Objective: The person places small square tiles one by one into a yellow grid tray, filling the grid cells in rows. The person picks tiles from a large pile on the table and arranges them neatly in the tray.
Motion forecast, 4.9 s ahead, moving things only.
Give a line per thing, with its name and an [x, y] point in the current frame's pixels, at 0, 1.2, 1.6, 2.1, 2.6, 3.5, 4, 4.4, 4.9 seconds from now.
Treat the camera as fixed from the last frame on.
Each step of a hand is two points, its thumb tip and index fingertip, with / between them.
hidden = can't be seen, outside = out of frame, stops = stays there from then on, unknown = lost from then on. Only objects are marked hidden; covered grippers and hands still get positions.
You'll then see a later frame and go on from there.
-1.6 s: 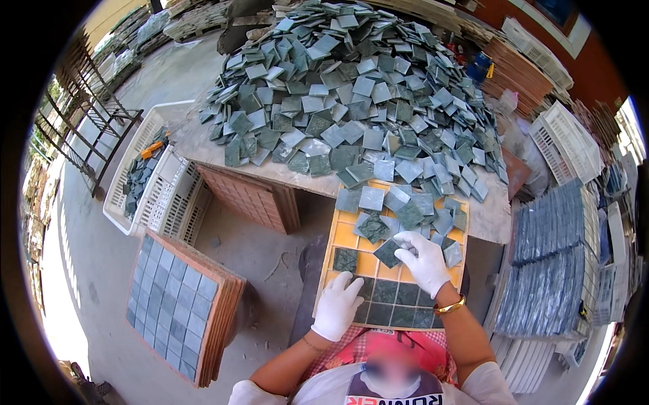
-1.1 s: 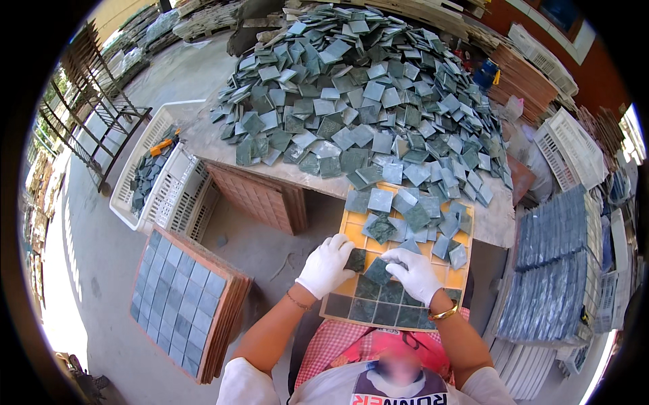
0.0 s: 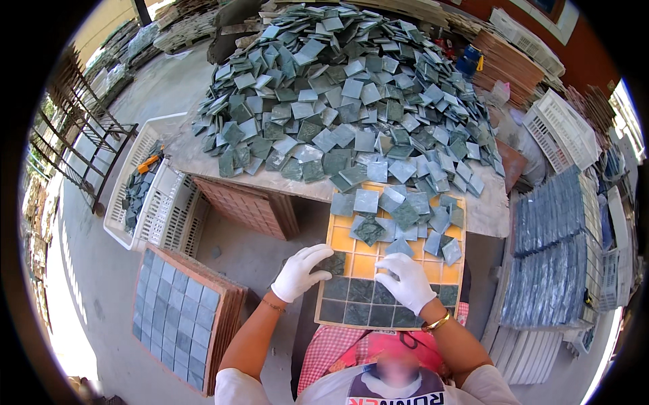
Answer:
gray-green square tile: [400, 250] [395, 252] [392, 263] stops
gray-green square tile: [433, 243] [433, 243] [433, 243] [433, 243] [429, 249] [408, 270] hidden hidden hidden
gray-green square tile: [451, 251] [451, 251] [451, 251] [451, 251] [451, 251] [451, 251] [450, 250] [453, 261] [453, 266]
left hand: [329, 276]/[332, 251] [379, 296]/[379, 261] [364, 313]/[350, 278] [385, 297]/[379, 260] [392, 322]/[390, 284] [389, 296]/[384, 261] [413, 302]/[417, 265] [419, 274]/[428, 244] [421, 264]/[426, 241]
right hand: [376, 277]/[378, 263] [392, 262]/[402, 244] [393, 278]/[394, 261] [406, 270]/[407, 249] [427, 265]/[430, 237] [405, 280]/[410, 263] [444, 263]/[447, 241] [455, 267]/[451, 255] [450, 267]/[444, 255]

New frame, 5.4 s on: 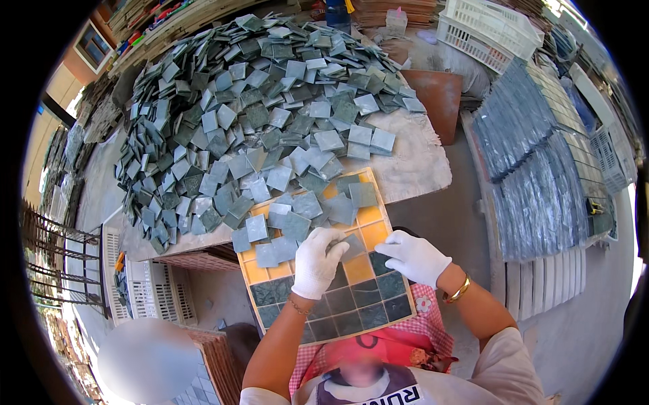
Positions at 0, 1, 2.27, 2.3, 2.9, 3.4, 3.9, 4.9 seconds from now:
gray-green square tile: [382, 262] hidden hidden hidden hidden [390, 270] [375, 287] hidden
gray-green square tile: [351, 247] [355, 270] stops
left hand: [344, 246]/[341, 239] [349, 304]/[351, 291] [350, 302]/[351, 292] [350, 302]/[351, 292] [376, 290]/[365, 255] [355, 294]/[349, 273] [372, 305]/[365, 273] [199, 279]/[203, 270]
right hand: [388, 263]/[382, 247] [365, 268]/[360, 259] [372, 274]/[359, 255] [371, 276]/[359, 257] [388, 261]/[388, 249] [397, 265]/[385, 254] [384, 282]/[389, 271] [380, 221]/[380, 200]

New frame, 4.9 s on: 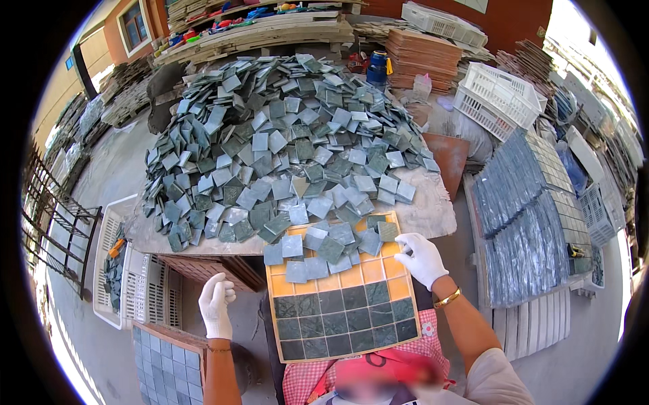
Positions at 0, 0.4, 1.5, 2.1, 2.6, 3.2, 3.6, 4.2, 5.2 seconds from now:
olive green square tile: [387, 232] [394, 248] [400, 289] stops
dark green square tile: [375, 222] [375, 222] [379, 226] [399, 262] [396, 268] stops
gray-green square tile: [369, 242] [369, 242] [369, 242] [369, 242] [369, 242] [385, 266] [384, 281] [394, 243] [390, 248]
left hand: [219, 281]/[224, 274] [368, 268]/[374, 248] [370, 276]/[373, 264] [372, 289]/[366, 267] [370, 285]/[370, 267] [377, 276]/[373, 263] [371, 289]/[370, 266] [349, 289]/[341, 271] [401, 288]/[386, 254]
right hand: [398, 257]/[400, 240] [397, 262]/[398, 238] [379, 237]/[383, 220] [403, 259]/[399, 252] [402, 258]/[401, 240] [395, 282]/[395, 268] [405, 295]/[402, 263] [396, 257]/[392, 232] [398, 260]/[402, 229]

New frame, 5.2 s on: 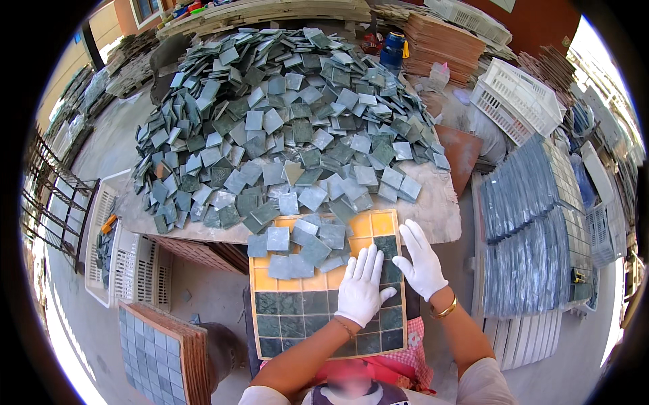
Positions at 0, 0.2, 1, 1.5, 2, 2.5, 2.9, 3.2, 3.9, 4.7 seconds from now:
dark green square tile: hidden hidden hidden hidden [388, 227] [339, 278] stops
gray-green square tile: hidden hidden [335, 255] [335, 255] [335, 255] [335, 255] [335, 255] [338, 253] [312, 276] [316, 276]
left hand: [392, 291]/[379, 253] [377, 303]/[366, 268] [324, 254]/[325, 221] [296, 259]/[285, 230] [321, 268]/[321, 245] [313, 279]/[310, 258] [336, 291]/[336, 277] [334, 293]/[334, 276] [296, 306]/[291, 291] [287, 276]/[273, 252]
right hand: [392, 261]/[400, 229] [371, 282]/[384, 246] [346, 216]/[338, 199] [350, 229]/[359, 201] [384, 241]/[391, 216] [346, 293]/[344, 269] [351, 281]/[352, 261] [351, 260]/[347, 237] [326, 268]/[321, 257] [330, 257]/[337, 229]

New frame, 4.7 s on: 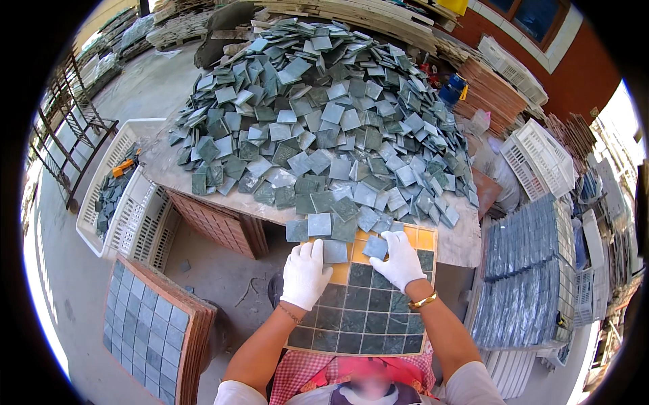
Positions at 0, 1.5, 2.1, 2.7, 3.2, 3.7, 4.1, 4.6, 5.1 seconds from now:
blue-gray square tile: [375, 247] [359, 305] stops
gray-green square tile: [335, 251] [342, 267] [336, 273] [337, 271] [337, 271] [337, 271] [337, 271] [337, 271] hidden
blue-gray square tile: [297, 231] [297, 231] [297, 231] [297, 231] [282, 229] hidden hidden hidden hidden
dark green square tile: hidden [332, 222] [332, 222] [332, 222] [332, 222] [332, 222] [323, 220] [320, 242] [318, 243]
dark green square tile: hidden hidden hidden hidden [350, 215] [344, 215] [345, 218] [341, 248] [342, 248]
left hand: [326, 269]/[320, 243] [306, 250]/[305, 248] [314, 274]/[316, 258] [305, 250]/[292, 218] [262, 220]/[288, 224] [125, 180]/[138, 187] [333, 236]/[324, 212] [315, 251]/[319, 232] [341, 293]/[335, 257]
right hand: [372, 260]/[383, 235] [348, 261]/[344, 251] [341, 286]/[340, 271] [359, 222]/[353, 200] [357, 231]/[361, 210] [356, 230]/[358, 215] [349, 230]/[354, 208] [343, 260]/[343, 238] [355, 309]/[364, 284]

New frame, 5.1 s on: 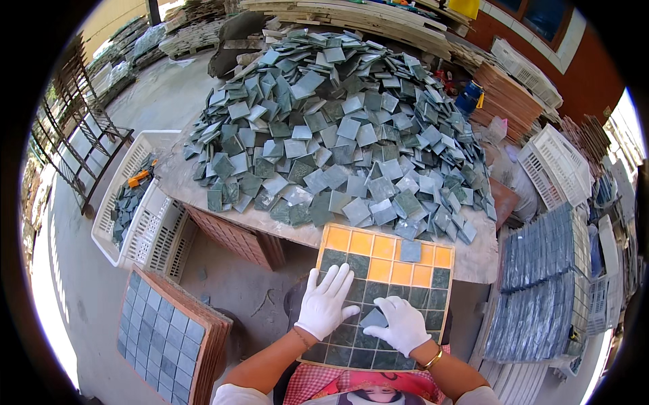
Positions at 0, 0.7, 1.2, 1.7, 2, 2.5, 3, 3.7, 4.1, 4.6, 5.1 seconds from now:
blue-gray square tile: [373, 320] [350, 241] [334, 238] stops
gray-green square tile: hidden hidden hidden hidden hidden [367, 206] [358, 241] stops
gray-green square tile: hidden hidden hidden hidden hidden hidden hidden [389, 242] [387, 256] [378, 268] [378, 268]
left hand: [355, 309]/[350, 274] [351, 290]/[331, 261] [354, 323]/[334, 291] [352, 326]/[336, 296] [352, 310]/[335, 279] [359, 265]/[345, 235] [357, 265]/[343, 237] [337, 256]/[336, 249] [337, 256]/[335, 248] [358, 277]/[360, 254] [366, 318]/[363, 289]
right hand: [369, 325]/[378, 300] [347, 252]/[352, 223] [344, 248]/[339, 229] [343, 236]/[342, 224] [347, 236]/[348, 220] [371, 207]/[373, 197] [361, 244]/[362, 233] [387, 249]/[393, 228] [394, 248]/[388, 243] [406, 254]/[409, 241] [411, 262]/[408, 250]

